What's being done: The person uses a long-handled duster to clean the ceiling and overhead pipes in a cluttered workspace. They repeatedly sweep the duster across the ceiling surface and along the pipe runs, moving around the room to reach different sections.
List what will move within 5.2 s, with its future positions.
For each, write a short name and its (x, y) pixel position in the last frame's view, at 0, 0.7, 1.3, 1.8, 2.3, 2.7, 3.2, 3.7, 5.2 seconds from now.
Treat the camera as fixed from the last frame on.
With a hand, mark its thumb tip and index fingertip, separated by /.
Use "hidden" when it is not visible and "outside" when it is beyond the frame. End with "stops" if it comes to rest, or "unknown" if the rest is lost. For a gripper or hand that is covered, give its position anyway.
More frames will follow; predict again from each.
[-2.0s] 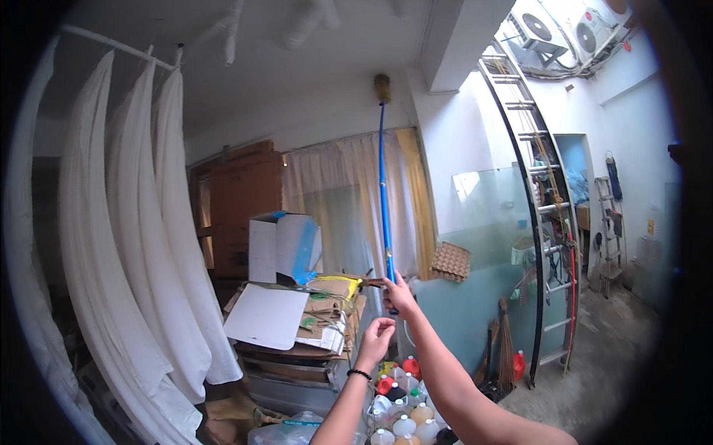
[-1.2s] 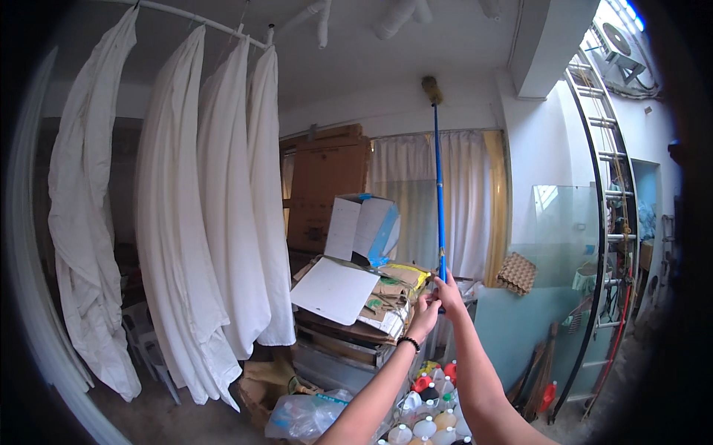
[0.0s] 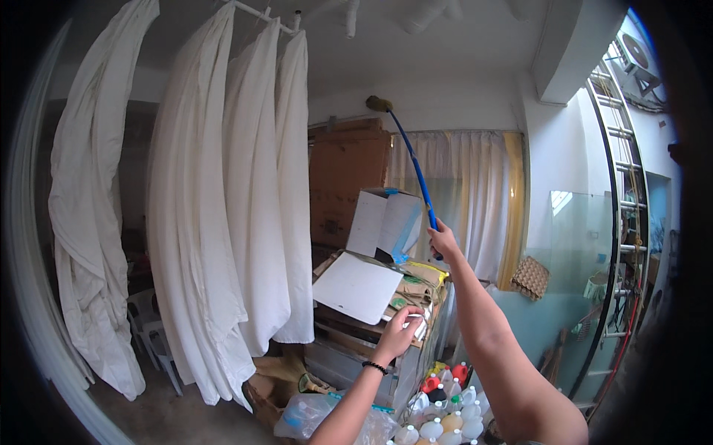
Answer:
long blue-handled duster: (414, 158) (366, 154) (377, 150) (393, 142) (440, 162) (502, 196) (551, 219) (549, 239) (552, 309)
left hand: (419, 318)/(422, 313) (356, 314)/(359, 308) (355, 307)/(359, 302) (366, 311)/(370, 306) (412, 312)/(415, 307) (486, 302)/(480, 292) (538, 306)/(534, 304) (528, 342)/(525, 338) (548, 350)/(544, 354)
right hand: (428, 229)/(431, 219) (381, 206)/(384, 199) (389, 213)/(396, 201) (408, 221)/(415, 207) (451, 275)/(462, 258) (495, 334)/(507, 318) (526, 318)/(526, 310) (519, 351)/(521, 343) outside/(504, 440)

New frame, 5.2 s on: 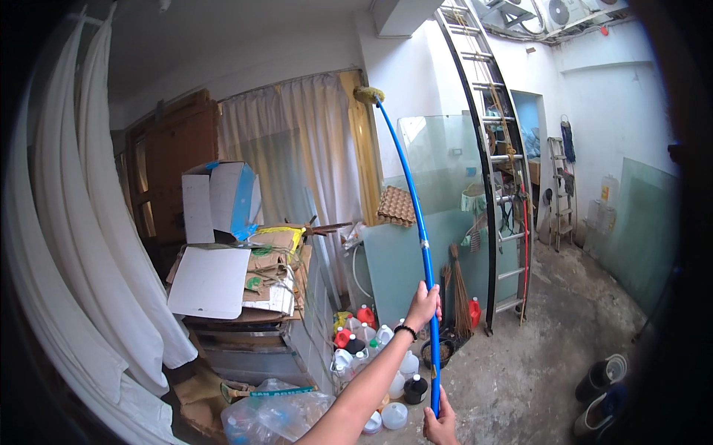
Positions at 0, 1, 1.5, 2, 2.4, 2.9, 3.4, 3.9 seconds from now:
long blue-handled duster: (424, 243) (448, 234) (417, 205) (420, 206) (427, 158) (408, 117) (370, 129) (355, 196)
left hand: (438, 285)/(434, 290) (455, 246)/(455, 251) (424, 212)/(424, 218) (426, 216)/(424, 222) (444, 198)/(439, 197) (421, 182)/(408, 168) (378, 203)/(366, 180) (362, 302)/(349, 279)
right hand: (427, 408)/(436, 388) (440, 415)/(451, 396) (432, 391)/(442, 368) (428, 390)/(440, 367) (436, 344)/(451, 317) (410, 295)/(425, 267) (364, 324)/(376, 294) (354, 249)/(358, 236)

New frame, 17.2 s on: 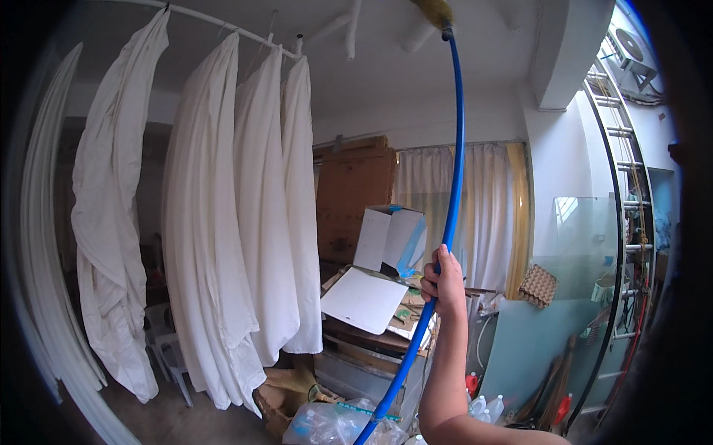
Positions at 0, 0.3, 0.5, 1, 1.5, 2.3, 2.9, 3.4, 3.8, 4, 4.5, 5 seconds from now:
long blue-handled duster: (449, 234) (447, 247) (434, 253) (407, 264) (375, 277) (409, 219) (405, 186) (376, 180) (364, 180) (359, 176) (348, 175) (364, 175)
left hand: outside outside outside outside (343, 440)/(338, 441) (418, 297)/(413, 306) (422, 255)/(416, 256) (398, 231)/(393, 229) (387, 226)/(383, 227) (383, 220)/(380, 220) (371, 214)/(368, 215) (382, 213)/(379, 213)
right hand: (445, 243)/(435, 260) (439, 261)/(432, 277) (425, 266)/(422, 283) (396, 274)/(394, 287) (356, 327)/(356, 315) (407, 353)/(405, 349) (412, 294)/(411, 296) (385, 260)/(386, 260) (376, 253)/(377, 253) (373, 246)/(374, 247) (360, 237)/(362, 239) (372, 234)/(373, 236)

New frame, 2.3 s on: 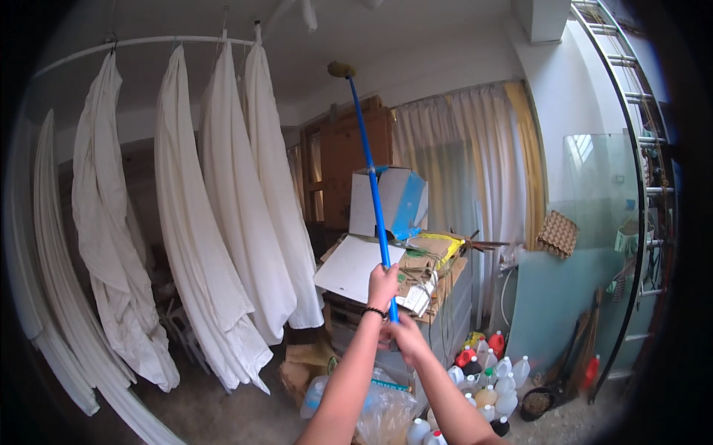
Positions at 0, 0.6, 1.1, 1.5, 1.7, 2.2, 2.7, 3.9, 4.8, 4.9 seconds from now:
long blue-handled duster: (373, 181) (362, 147) (339, 146) (331, 148) (326, 145) (318, 145) (335, 142) (470, 136) (525, 163) (522, 161)
left hand: (397, 263)/(393, 273) (396, 217)/(392, 219) (372, 194)/(369, 192) (365, 190)/(361, 191) (361, 184)/(358, 185) (350, 180)/(348, 181) (363, 177)/(360, 177) (489, 200)/(486, 193) (525, 226)/(523, 226) (522, 222)/(520, 222)
right hand: (384, 325)/(384, 321) (383, 262)/(384, 264) (357, 228)/(360, 227) (352, 221)/(355, 220) (350, 213)/(352, 214) (338, 206)/(341, 208) (351, 201)/(353, 202) (477, 231)/(476, 230) (500, 283)/(500, 282) (501, 279)/(500, 279)

